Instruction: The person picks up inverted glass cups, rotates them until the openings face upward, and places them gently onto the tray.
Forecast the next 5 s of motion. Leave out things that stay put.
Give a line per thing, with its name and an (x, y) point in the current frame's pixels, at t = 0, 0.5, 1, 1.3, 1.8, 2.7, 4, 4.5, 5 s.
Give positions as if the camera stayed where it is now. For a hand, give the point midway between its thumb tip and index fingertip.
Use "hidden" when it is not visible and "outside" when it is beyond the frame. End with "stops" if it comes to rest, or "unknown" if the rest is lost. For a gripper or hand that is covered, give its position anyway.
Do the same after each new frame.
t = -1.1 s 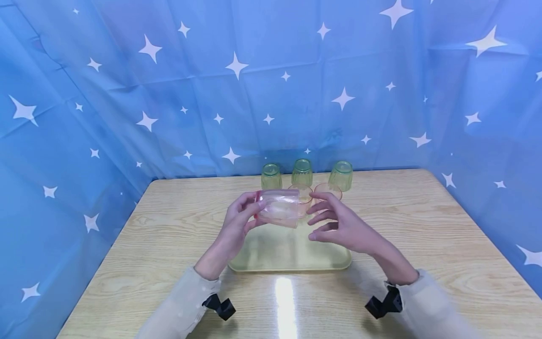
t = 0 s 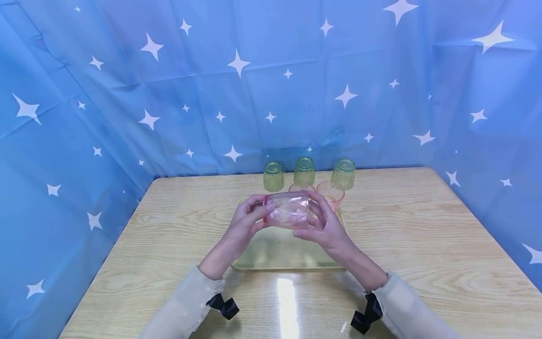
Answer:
pink glass cup: (287, 210) (285, 213) (284, 212) (282, 205) (277, 197) (270, 192) (272, 199) stops
left hand: (279, 204) (265, 198) (246, 216) (241, 224) stops
right hand: (305, 211) (304, 213) (303, 210) (300, 202) (289, 193) (276, 188) (277, 190) (280, 178) (320, 153)

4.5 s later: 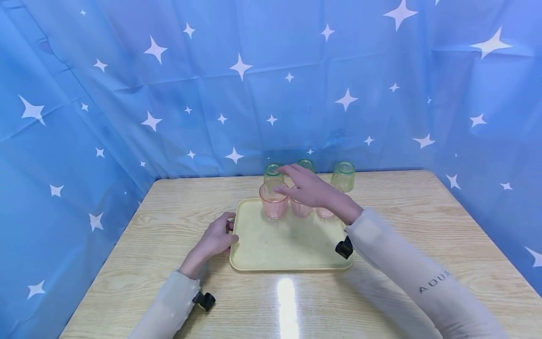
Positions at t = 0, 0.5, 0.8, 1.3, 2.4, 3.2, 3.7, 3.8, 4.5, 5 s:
green glass cup: (343, 176) (343, 176) (343, 176) (343, 176) (347, 179) (353, 172) (359, 176) (359, 176) (348, 185) (343, 188)
right hand: (282, 180) (321, 155) (336, 153) (342, 162) (353, 169) (362, 161) (374, 164) (376, 166) (364, 176) (358, 180)

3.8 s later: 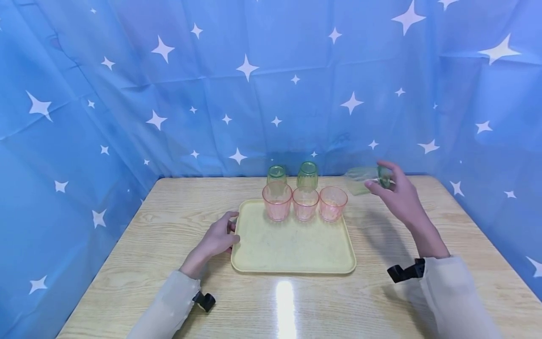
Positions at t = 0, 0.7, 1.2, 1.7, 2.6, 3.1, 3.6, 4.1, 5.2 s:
green glass cup: (367, 180) (356, 188) (349, 191) (343, 193) (315, 209) (308, 212) (295, 221) (290, 225) (261, 205)
left hand: (244, 225) (245, 226) (245, 226) (245, 226) (245, 225) (259, 219) (282, 224) (285, 225) (255, 204)
right hand: (380, 169) (369, 179) (362, 183) (357, 186) (330, 204) (321, 209) (309, 218) (304, 223) (348, 221)

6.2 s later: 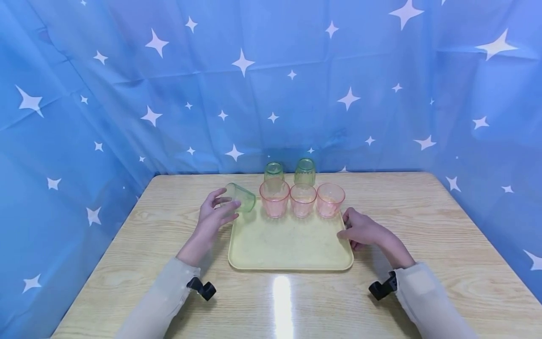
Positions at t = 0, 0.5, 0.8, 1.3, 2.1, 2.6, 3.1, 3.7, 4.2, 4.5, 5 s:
green glass cup: (240, 198) (248, 200) (251, 200) (252, 200) stops
left hand: (238, 195) (251, 194) (253, 193) (254, 193) (249, 203) (245, 209) (242, 204) (256, 168) (275, 161) (283, 162) (289, 172)

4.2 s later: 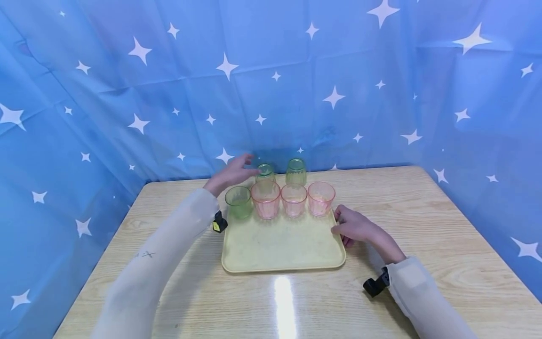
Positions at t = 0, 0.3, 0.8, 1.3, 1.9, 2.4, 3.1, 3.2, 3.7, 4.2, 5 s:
green glass cup: (265, 177) (265, 177) (266, 177) (264, 172) (253, 159) (245, 159) (255, 177) (255, 183) (263, 199) (273, 206) (287, 213)
left hand: (265, 163) (273, 163) (279, 172) (274, 165) (259, 150) (250, 149) (250, 172) (250, 177) (257, 195) (268, 203) (280, 210)
right hand: (339, 227) (339, 227) (339, 227) (339, 227) (339, 226) (340, 226) (339, 226) (339, 226) (339, 226) (343, 227) (300, 211)

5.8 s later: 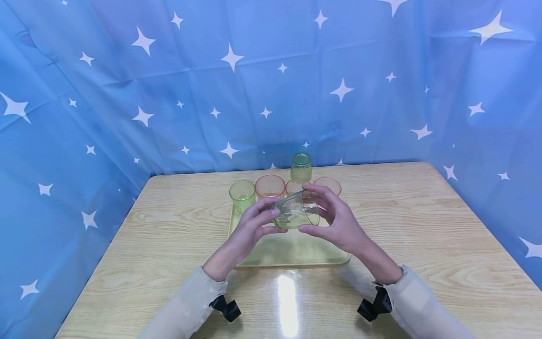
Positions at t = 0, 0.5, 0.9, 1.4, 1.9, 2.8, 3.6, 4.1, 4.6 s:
green glass cup: (296, 210) (300, 209) (308, 208) (320, 213) (327, 217) (330, 219) stops
left hand: (287, 207) (283, 204) (276, 200) (265, 193) (256, 189) stops
right hand: (308, 206) (312, 205) (315, 205) (322, 211) (328, 215) stops

